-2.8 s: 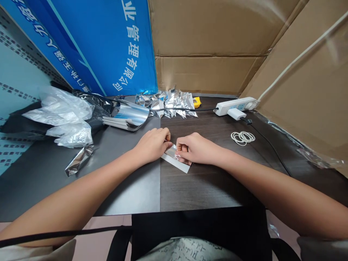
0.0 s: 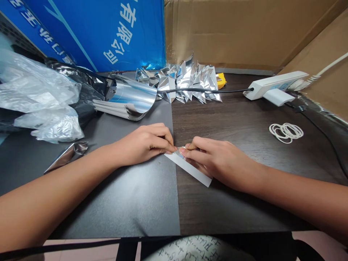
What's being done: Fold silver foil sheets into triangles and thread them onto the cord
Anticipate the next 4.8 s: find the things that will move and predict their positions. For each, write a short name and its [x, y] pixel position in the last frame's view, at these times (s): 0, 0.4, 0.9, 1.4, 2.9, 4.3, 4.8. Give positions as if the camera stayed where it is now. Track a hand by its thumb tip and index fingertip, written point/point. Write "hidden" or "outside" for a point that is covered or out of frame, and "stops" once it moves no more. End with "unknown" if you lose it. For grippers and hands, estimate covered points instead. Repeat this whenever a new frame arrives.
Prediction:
left hand: [172, 149]/[176, 155] [171, 148]/[175, 156] [168, 150]/[167, 159] [166, 144]/[176, 151] [174, 159]/[177, 159] [173, 160]/[176, 162] [171, 156]/[172, 158]
right hand: [190, 159]/[184, 158] [192, 159]/[184, 158] [191, 159]/[186, 159] [191, 158]/[187, 159] [196, 156]/[198, 159] [197, 152]/[195, 155] [194, 162]/[185, 157]

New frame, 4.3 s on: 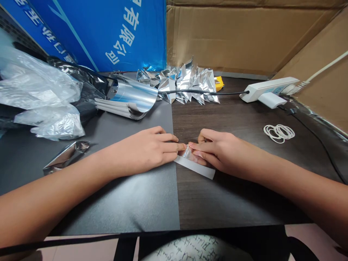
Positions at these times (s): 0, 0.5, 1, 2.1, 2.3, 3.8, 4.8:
silver foil sheet with white folded edge: [193, 159] [190, 160] [189, 160] [192, 191] [193, 188] [184, 161] [184, 162]
left hand: [173, 158]/[176, 160] [171, 154]/[172, 157] [170, 167]/[161, 160] [202, 241]/[190, 235] [198, 230]/[189, 224] [180, 164]/[169, 167] [176, 160]/[165, 167]
right hand: [196, 151]/[194, 154] [193, 160]/[184, 155] [194, 160]/[181, 157] [199, 201]/[203, 196] [199, 191]/[202, 185] [189, 169]/[198, 176] [190, 167]/[202, 176]

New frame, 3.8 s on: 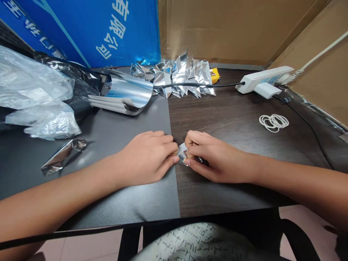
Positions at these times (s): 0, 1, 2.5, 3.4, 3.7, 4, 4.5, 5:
left hand: [178, 157]/[168, 160] [174, 153]/[163, 160] [177, 154]/[171, 160] [182, 165]/[176, 164] [182, 165]/[175, 164] [181, 166]/[174, 165] [177, 165]/[176, 163] [178, 170]/[176, 163]
right hand: [187, 161]/[196, 167] [188, 159]/[199, 167] [185, 159]/[188, 164] [202, 159]/[189, 172] [202, 160]/[193, 175] [206, 157]/[188, 172] [207, 155]/[189, 166] [189, 160]/[186, 161]

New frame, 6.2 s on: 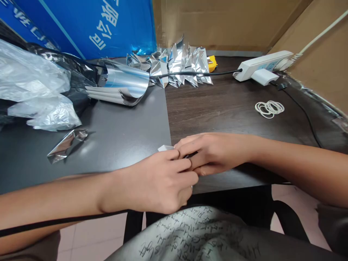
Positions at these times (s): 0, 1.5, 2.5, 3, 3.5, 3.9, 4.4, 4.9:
silver foil sheet with white folded edge: [173, 154] [181, 148] stops
left hand: [194, 199]/[179, 189] [187, 168]/[186, 171] [185, 167]/[185, 170] [185, 166]/[184, 170] [185, 165]/[183, 168] stops
right hand: [191, 177]/[191, 178] [198, 164]/[191, 173] stops

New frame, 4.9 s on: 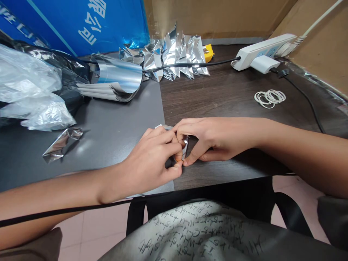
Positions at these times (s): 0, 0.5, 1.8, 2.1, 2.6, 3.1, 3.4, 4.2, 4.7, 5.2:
silver foil sheet with white folded edge: [176, 144] [176, 144] [173, 133] [173, 134] [172, 135] [172, 136] [173, 145] [170, 147] stops
left hand: [179, 161]/[178, 163] [177, 160]/[173, 162] [168, 128]/[164, 131] [174, 138]/[162, 138] [174, 135]/[171, 129] [173, 134]/[172, 127] [174, 142]/[175, 134] [173, 150]/[172, 138] [173, 154]/[171, 139] [174, 155]/[173, 137]
right hand: [192, 158]/[187, 169] [192, 158]/[185, 169] [198, 136]/[197, 146] [193, 120]/[183, 124] [188, 117]/[176, 119] [188, 121]/[178, 125] [190, 184]/[181, 158] [179, 163]/[184, 163] [178, 165]/[180, 167] [179, 162]/[181, 168]

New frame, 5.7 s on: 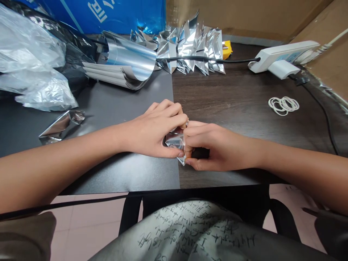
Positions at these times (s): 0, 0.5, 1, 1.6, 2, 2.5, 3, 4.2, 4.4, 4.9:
silver foil sheet with white folded edge: [177, 144] [177, 143] [177, 145] [178, 147] [180, 147] [182, 146] [189, 144] [205, 171] [204, 170] [205, 168]
left hand: [182, 152]/[182, 133] [181, 151]/[181, 133] [181, 155]/[181, 134] [183, 158]/[182, 134] [184, 158]/[183, 135] [174, 161]/[191, 140] [167, 157]/[174, 161] [183, 176]/[182, 179] [181, 171]/[178, 178] [185, 172]/[179, 177]
right hand: [187, 158]/[193, 164] [188, 158]/[189, 161] [189, 156]/[192, 162] [191, 153]/[192, 160] [193, 147]/[193, 153] [204, 131]/[196, 138] [223, 168]/[203, 147] [230, 181]/[228, 184] [228, 180]/[229, 181] [228, 178]/[229, 181]

